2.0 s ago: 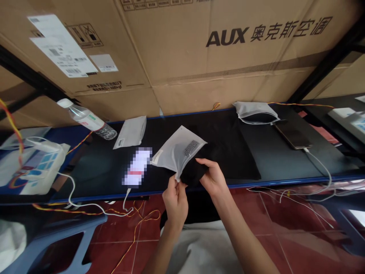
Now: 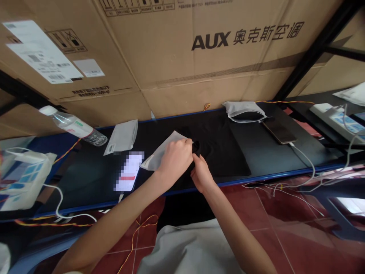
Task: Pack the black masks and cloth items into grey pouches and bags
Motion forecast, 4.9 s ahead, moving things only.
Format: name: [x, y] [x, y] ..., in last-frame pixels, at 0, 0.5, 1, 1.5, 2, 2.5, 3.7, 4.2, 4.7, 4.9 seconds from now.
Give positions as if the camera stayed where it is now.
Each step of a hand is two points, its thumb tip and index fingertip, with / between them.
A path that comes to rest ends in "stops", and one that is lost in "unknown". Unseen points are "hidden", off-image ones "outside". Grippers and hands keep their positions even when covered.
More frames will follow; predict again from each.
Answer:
translucent grey zip pouch: [167, 150] [172, 141] [176, 136] [184, 136] [188, 136] [188, 140] [200, 139] [205, 139] [208, 142] [208, 141]
folded black cloth mask: [195, 150] [187, 154] [198, 149] [190, 156] [193, 158] [190, 163] hidden [205, 148] [205, 153] [205, 153]
left hand: [187, 145]/[188, 148] [177, 149]/[182, 144] [190, 154]/[194, 156] [181, 165]/[177, 156] [188, 164]/[185, 159] unknown
right hand: [189, 153]/[187, 153] [176, 162]/[175, 159] [183, 151]/[183, 151] [192, 149]/[198, 137] [195, 151]/[200, 140] [191, 154]/[195, 144] unknown

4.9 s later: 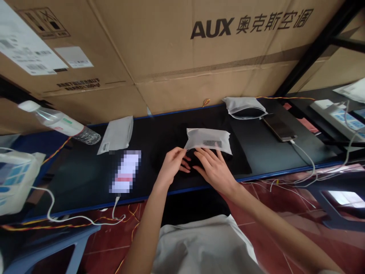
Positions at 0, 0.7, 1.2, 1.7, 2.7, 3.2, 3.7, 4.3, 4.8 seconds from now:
translucent grey zip pouch: [208, 140] [202, 139] [199, 139] [195, 142] [191, 140] stops
folded black cloth mask: [205, 152] [203, 153] [205, 147] [202, 153] [192, 150] [193, 151] [197, 157] stops
left hand: [189, 149]/[188, 155] [189, 155]/[189, 163] [191, 157]/[189, 165] [189, 159]/[177, 149] [204, 151]/[203, 155] [208, 153]/[208, 156] [186, 162]/[178, 152] [177, 161]/[175, 163] [179, 160]/[173, 157]
right hand: [196, 166]/[190, 155] [196, 159]/[200, 150] [195, 151]/[194, 154] [216, 156]/[215, 135] [210, 153]/[203, 140] [211, 146]/[215, 146] [217, 156]/[209, 146] [218, 152]/[218, 157] [216, 149]/[213, 147]

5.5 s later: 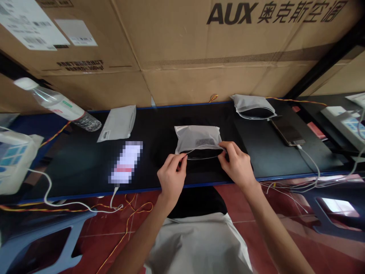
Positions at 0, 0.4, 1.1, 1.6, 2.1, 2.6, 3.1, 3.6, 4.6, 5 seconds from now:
folded black cloth mask: [202, 154] [202, 152] [202, 152] [194, 154] [200, 154] [203, 150] [200, 150] [200, 153] [209, 157] [210, 156]
left hand: [185, 157]/[187, 156] [185, 158]/[186, 157] [183, 151]/[181, 158] [185, 153]/[185, 160] [184, 156]/[182, 160] [199, 152]/[186, 149] [193, 154]/[181, 145] [184, 153]/[179, 153] [184, 163]/[180, 171] [184, 162]/[180, 172]
right hand: [226, 152]/[219, 146] [225, 152]/[217, 144] [221, 151]/[217, 143] [192, 148]/[190, 134] [207, 154]/[206, 133] [215, 146]/[215, 140] [213, 144]/[221, 141] [217, 149]/[228, 151] [188, 170]/[182, 166] [188, 168]/[181, 169]

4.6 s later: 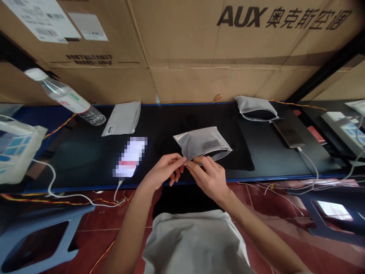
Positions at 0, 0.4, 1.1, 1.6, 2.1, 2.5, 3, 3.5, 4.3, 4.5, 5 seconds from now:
translucent grey zip pouch: [202, 143] [202, 143] [201, 143] [197, 142] [197, 143] [195, 144] [193, 145] [192, 143] [214, 117] [241, 94] [253, 99]
folded black cloth mask: [213, 155] [213, 153] [207, 154] [201, 151] [200, 154] [200, 155] [198, 158] [199, 157] [218, 131] [239, 105] [250, 105]
left hand: [188, 159]/[184, 167] [189, 158]/[183, 168] [186, 157]/[181, 169] [180, 156]/[175, 167] [178, 158]/[171, 169] [177, 159]/[169, 168] [177, 162]/[171, 166] [186, 152]/[181, 152] [192, 149]/[186, 144] [183, 152]/[179, 151] [183, 153]/[180, 152]
right hand: [192, 166]/[186, 162] [192, 165]/[185, 165] [203, 163]/[201, 167] [214, 160]/[214, 165] [224, 158]/[219, 158] [225, 157]/[220, 155] [227, 160]/[219, 157] [206, 140]/[209, 145] [225, 116]/[219, 123] [253, 92]/[242, 102] [266, 95]/[254, 114]

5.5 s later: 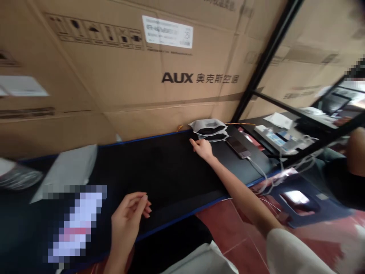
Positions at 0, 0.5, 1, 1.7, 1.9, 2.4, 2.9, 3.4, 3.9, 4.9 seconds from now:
left hand: [148, 197]/[145, 195] [54, 188]/[39, 193] [145, 168]/[146, 163] [149, 154]/[151, 151] [148, 153]/[150, 150] [143, 150]/[144, 150] [142, 153]/[141, 151] [134, 166]/[142, 163] [141, 176]/[145, 174] [155, 194]/[158, 175]
right hand: [191, 140]/[194, 151] [188, 150]/[194, 157] [183, 152]/[188, 155] [186, 147]/[180, 140] [187, 145]/[183, 136] [184, 140]/[182, 137] [182, 139]/[182, 135] [192, 153]/[190, 153] [190, 154]/[189, 157] [191, 186]/[186, 177]

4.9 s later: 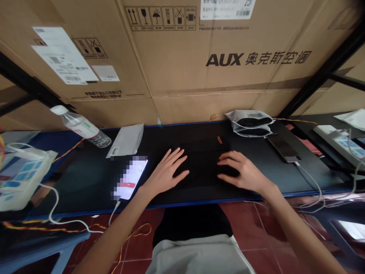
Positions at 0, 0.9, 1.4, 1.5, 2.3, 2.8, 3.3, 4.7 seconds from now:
left hand: [186, 172]/[190, 157] [171, 158]/[172, 159] [181, 160]/[185, 153] [189, 164]/[192, 153] [191, 166]/[192, 155] [183, 165]/[192, 156] [192, 166]/[192, 153] [170, 182]/[175, 175]
right hand: [221, 174]/[217, 164] [229, 153]/[227, 152] [223, 150]/[218, 145] [215, 155]/[210, 146] [213, 159]/[207, 151] [220, 157]/[209, 154] [209, 162]/[203, 151] [215, 164]/[209, 152]

